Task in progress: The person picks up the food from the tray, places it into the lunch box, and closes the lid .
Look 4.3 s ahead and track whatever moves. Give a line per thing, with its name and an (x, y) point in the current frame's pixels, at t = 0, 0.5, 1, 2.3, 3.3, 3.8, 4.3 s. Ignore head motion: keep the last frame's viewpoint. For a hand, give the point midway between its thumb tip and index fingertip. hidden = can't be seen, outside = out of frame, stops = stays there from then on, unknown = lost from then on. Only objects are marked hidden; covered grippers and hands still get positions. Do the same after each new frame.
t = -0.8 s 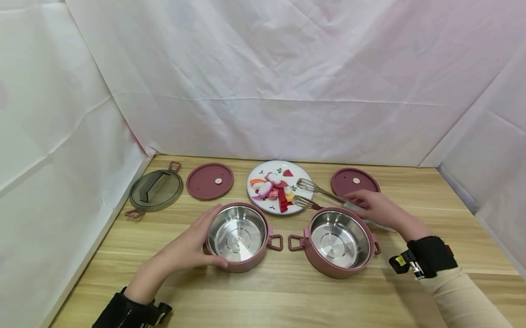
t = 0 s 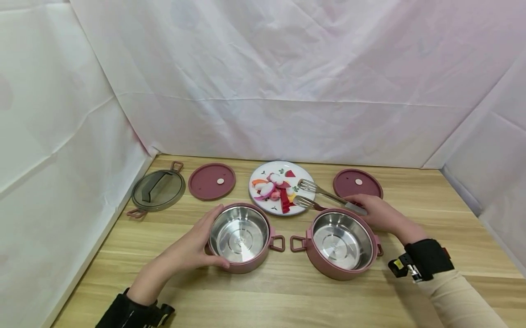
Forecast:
metal tongs: (339, 202) (337, 200) (341, 189) (321, 175) (315, 181) stops
right hand: (347, 209) (351, 206) (353, 195) (326, 178) (321, 183) (321, 183) (324, 179)

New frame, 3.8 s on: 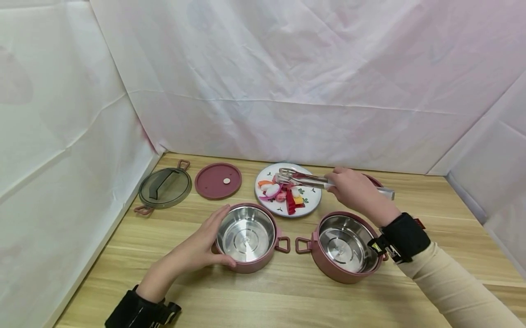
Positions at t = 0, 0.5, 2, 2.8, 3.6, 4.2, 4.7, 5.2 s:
metal tongs: (326, 182) (329, 179) (296, 216) (289, 217) (307, 188) (315, 183) (312, 189) (310, 193)
pinkish-red nigiri sushi with white rice: (282, 179) (283, 173) (241, 221) (242, 225) stops
right hand: (328, 185) (331, 181) (299, 219) (292, 222) (307, 193) (317, 186) (316, 192) (314, 198)

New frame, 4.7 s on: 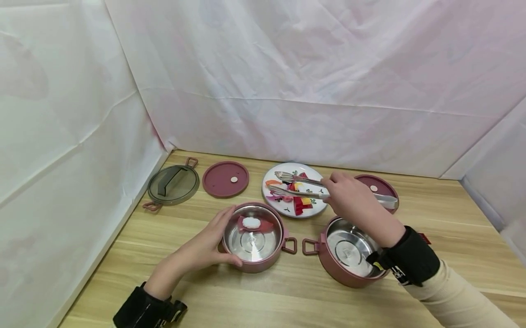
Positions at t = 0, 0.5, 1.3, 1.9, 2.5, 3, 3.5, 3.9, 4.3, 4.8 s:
metal tongs: (321, 190) (318, 193) (321, 193) (320, 197) (325, 193) (324, 209) (309, 230) (298, 231) (299, 231) (309, 222)
purple nigiri sushi with white rice: (279, 191) (279, 191) (279, 190) (278, 192) (277, 187) (263, 203) (245, 233) (243, 236) (244, 236) (246, 238)
right hand: (324, 193) (322, 199) (326, 199) (325, 202) (330, 199) (327, 215) (312, 233) (301, 236) (302, 236) (310, 227)

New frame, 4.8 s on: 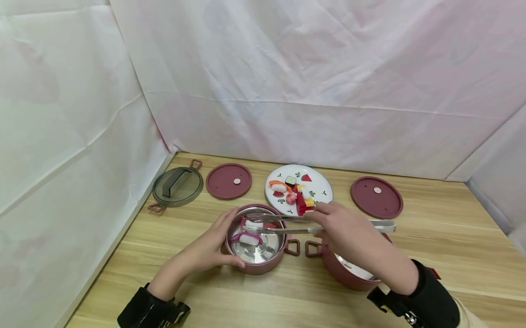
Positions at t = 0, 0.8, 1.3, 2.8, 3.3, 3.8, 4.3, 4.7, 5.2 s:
metal tongs: (311, 225) (335, 196) (334, 198) (334, 200) (325, 228) (322, 231) (325, 234) (328, 233) (358, 228)
small round pink sushi: (291, 198) (291, 198) (290, 199) (285, 193) (269, 225) (268, 231) (269, 233) (270, 240) (270, 240)
right hand: (312, 229) (336, 200) (335, 203) (334, 205) (324, 229) (320, 235) (324, 237) (327, 236) (357, 231)

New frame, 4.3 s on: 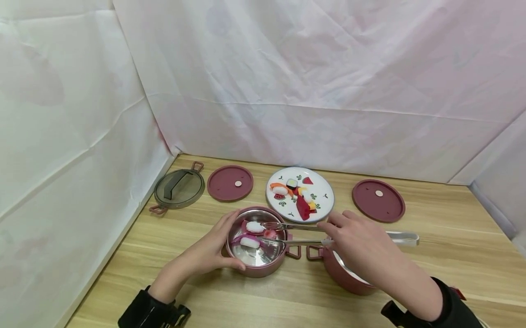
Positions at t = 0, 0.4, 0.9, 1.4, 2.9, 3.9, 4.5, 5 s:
metal tongs: (325, 237) (329, 236) (359, 231) (378, 235) (384, 241) (385, 243) (384, 242) (382, 236)
left hand: (243, 238) (243, 238) (243, 238) (244, 238) (250, 228) (349, 248) stops
right hand: (324, 240) (328, 239) (358, 234) (382, 237) (388, 246) (388, 246) (387, 246) (383, 238)

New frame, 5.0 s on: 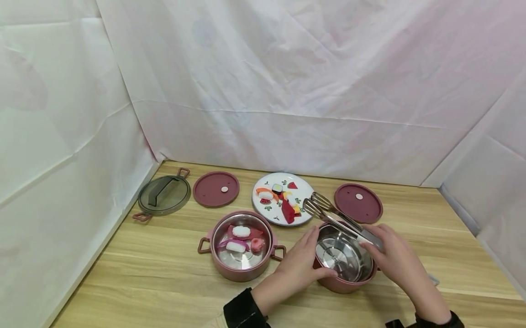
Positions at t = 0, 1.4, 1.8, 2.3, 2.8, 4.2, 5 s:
metal tongs: (362, 235) (340, 222) (358, 220) (405, 235) (410, 268) (407, 253) (347, 194)
dark red sushi slice: (288, 211) (286, 210) (298, 202) (331, 210) (334, 254) (328, 257) (328, 257)
right hand: (362, 237) (339, 225) (358, 223) (405, 240) (416, 274) (408, 253) (344, 198)

